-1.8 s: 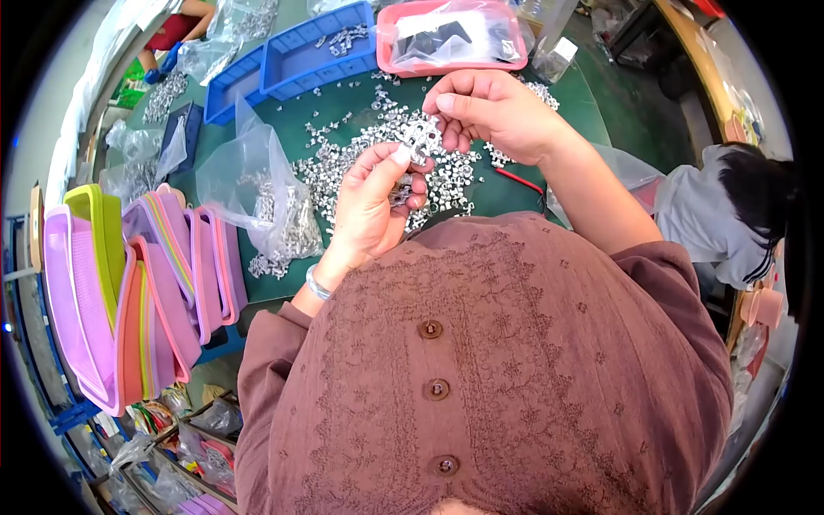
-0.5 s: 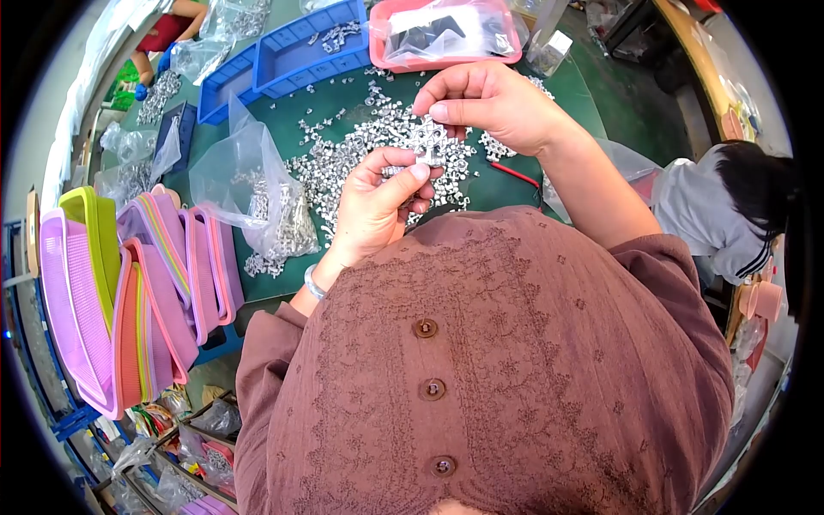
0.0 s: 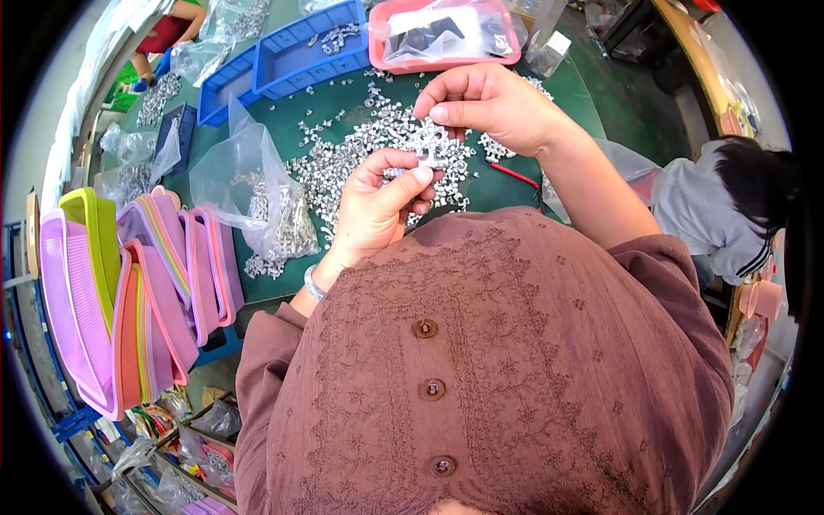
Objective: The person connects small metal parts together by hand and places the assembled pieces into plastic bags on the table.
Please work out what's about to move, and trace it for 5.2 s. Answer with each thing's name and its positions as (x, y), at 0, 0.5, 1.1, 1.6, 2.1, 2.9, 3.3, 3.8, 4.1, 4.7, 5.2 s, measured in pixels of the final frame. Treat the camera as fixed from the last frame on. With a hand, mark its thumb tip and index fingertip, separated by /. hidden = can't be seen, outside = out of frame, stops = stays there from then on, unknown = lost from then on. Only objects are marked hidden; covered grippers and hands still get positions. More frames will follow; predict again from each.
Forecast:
silver metal lattice piece: hidden hidden hidden hidden hidden (252, 199) (364, 168) (383, 149) (386, 124) (406, 127) (414, 133)
left hand: (422, 172)/(418, 162) (422, 173)/(418, 163) (405, 160)/(426, 154) (404, 161)/(428, 156) (401, 162)/(427, 156) (221, 183)/(240, 165) (316, 134)/(375, 123) (342, 124)/(385, 118) (389, 141)/(387, 129) (401, 148)/(400, 140) (405, 154)/(403, 145)
right hand: (435, 117)/(421, 115) (437, 115)/(421, 117) (423, 108)/(430, 115) (424, 106)/(423, 116) (420, 108)/(418, 117) (422, 109)/(421, 118) (393, 149)/(367, 134) (408, 143)/(410, 131) (408, 122)/(409, 119) (421, 97)/(405, 100) (417, 103)/(408, 106)

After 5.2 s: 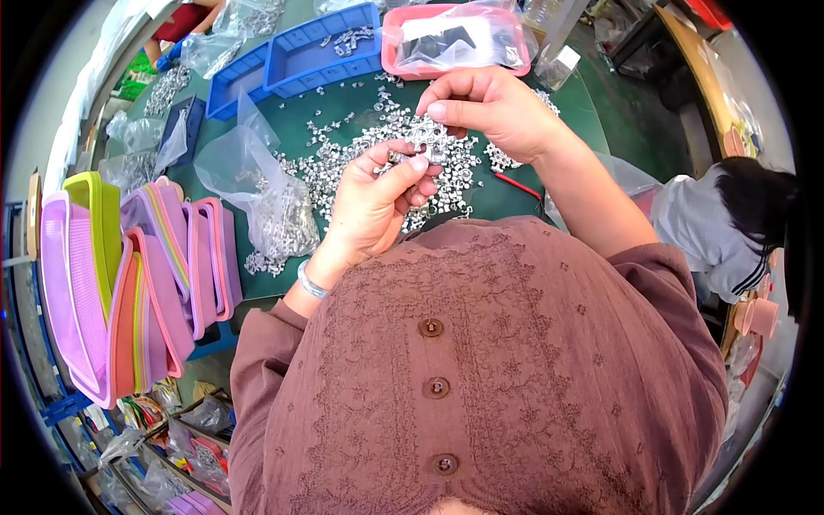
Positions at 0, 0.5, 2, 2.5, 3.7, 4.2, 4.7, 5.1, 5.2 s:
silver metal lattice piece: (427, 139) (432, 142) (433, 143) (431, 142) (428, 147) (242, 150) hidden hidden hidden
silver metal lattice piece: hidden hidden (409, 194) (409, 195) (407, 198) (259, 185) (362, 162) (419, 164) (419, 148)
left hand: (417, 159)/(416, 150) (422, 167)/(419, 155) (408, 160)/(431, 150) (404, 159)/(435, 154) (410, 170)/(425, 150) (237, 166)/(253, 147) (324, 125)/(382, 111) (354, 99)/(435, 119) (350, 101)/(427, 121)

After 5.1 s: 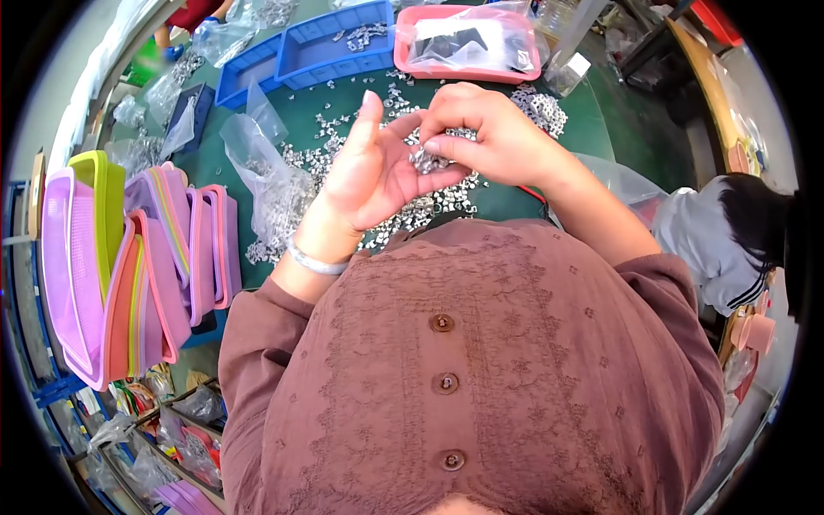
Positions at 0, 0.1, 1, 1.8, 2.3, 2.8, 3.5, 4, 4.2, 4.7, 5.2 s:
silver metal lattice piece: (430, 157) (431, 141) (439, 126) (442, 129) (443, 130) (443, 129) (459, 136) (521, 135) (555, 139) (607, 150) (625, 147)
left hand: (370, 90)/(448, 115) (366, 91)/(440, 116) (420, 147)/(424, 129) (423, 151)/(428, 134) (423, 149)/(427, 136) (427, 152)/(428, 136) (441, 155)/(444, 137) (510, 154)/(511, 134) (542, 154)/(543, 136) (595, 157)/(595, 149) (616, 156)/(614, 148)
right hand: (441, 145)/(430, 136) (441, 134)/(436, 130) (456, 99)/(442, 100) (459, 104)/(444, 102) (458, 106)/(446, 104) (462, 110)/(446, 103) (479, 116)/(463, 109) (542, 120)/(530, 113) (571, 125)/(561, 118) (620, 138)/(612, 134) (638, 138)/(629, 131)

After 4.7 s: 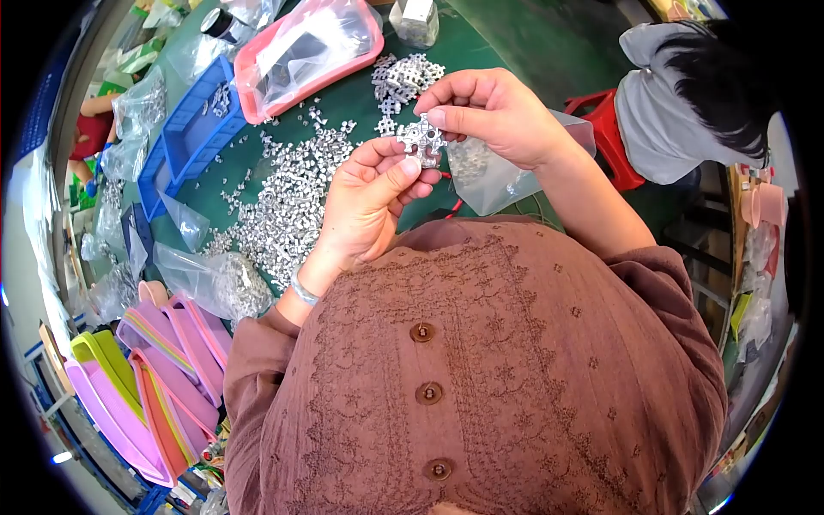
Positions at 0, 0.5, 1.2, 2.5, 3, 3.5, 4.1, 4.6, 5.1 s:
silver metal lattice piece: (422, 140) (452, 118) (436, 103) (436, 137) (439, 150) (442, 174) (373, 215) (337, 204) (317, 159)
left hand: (408, 161)/(408, 147) (441, 139)/(438, 126) (411, 116)/(448, 112) (403, 154)/(449, 148) (404, 163)/(451, 160) (413, 192)/(443, 167) (355, 233)/(377, 202) (302, 234)/(327, 228) (250, 278)/(262, 267)
right hand: (433, 113)/(423, 112) (467, 93)/(450, 90) (455, 76)/(455, 84) (451, 98)/(441, 105) (457, 114)/(446, 117) (467, 152)/(451, 143) (388, 204)/(380, 194) (345, 189)/(348, 189) (323, 148)/(325, 149)

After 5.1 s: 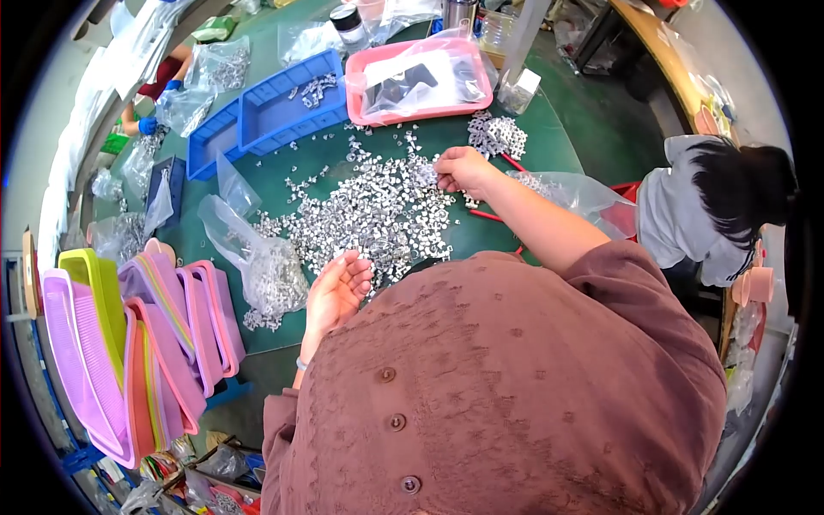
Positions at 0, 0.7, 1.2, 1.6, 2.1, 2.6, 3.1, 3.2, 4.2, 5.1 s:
silver metal lattice piece: (426, 174) (478, 184) hidden hidden hidden hidden hidden hidden hidden hidden
small bunch of silver metal pieces: hidden (473, 188) (472, 181) (471, 178) (473, 172) (483, 179) (462, 203) (459, 206) (418, 195) (324, 91)
left hand: (340, 258)/(355, 252) (366, 250)/(381, 246) (367, 251)/(381, 247) (375, 242)/(389, 239) (416, 218)/(427, 221) (459, 169)/(487, 185) (456, 173)/(476, 178) (456, 177)/(473, 179) (402, 161)/(429, 166) (317, 70)/(321, 85)
right hand: (436, 166)/(436, 168) (488, 183)/(493, 172) (470, 199)/(470, 169) (470, 194)/(469, 168) (478, 183)/(473, 169) (489, 180)/(483, 167) (503, 200)/(499, 182) (505, 215)/(502, 200) (454, 182)/(451, 168) (611, 195)/(609, 187)

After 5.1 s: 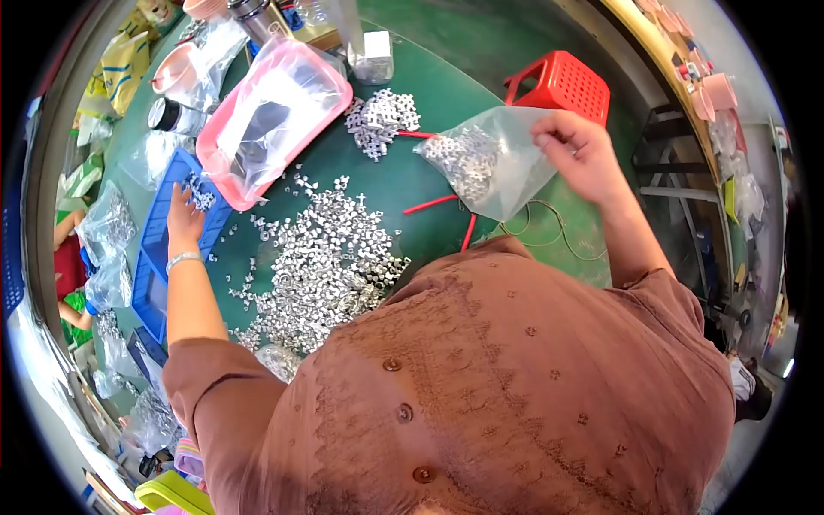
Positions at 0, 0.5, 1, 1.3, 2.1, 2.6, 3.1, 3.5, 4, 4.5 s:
clear plastic bag of metal pieces: (487, 160) (488, 163) (487, 161) (484, 158) (492, 151) (500, 153) (516, 145) stops
handful of silver metal lattice pieces: hidden hidden hidden hidden hidden (529, 154) (453, 280) (378, 367) (345, 387) (350, 373)
left hand: (176, 186)/(191, 191) (362, 230)/(365, 224) (440, 241)/(437, 236) (467, 200)/(469, 203) (461, 183)/(462, 184) (454, 190)/(455, 191) (411, 232)/(477, 206) (314, 365)/(349, 337) (293, 377)/(312, 355) (354, 369)/(352, 358)
right hand: (543, 143)/(536, 133) (523, 163)/(506, 161) (492, 205)/(468, 174) (477, 195)/(466, 173) (473, 176)/(457, 158) (512, 149)/(503, 130) (469, 277)/(459, 275) (422, 388)/(362, 384) (357, 394)/(349, 384) (327, 361)/(322, 351)

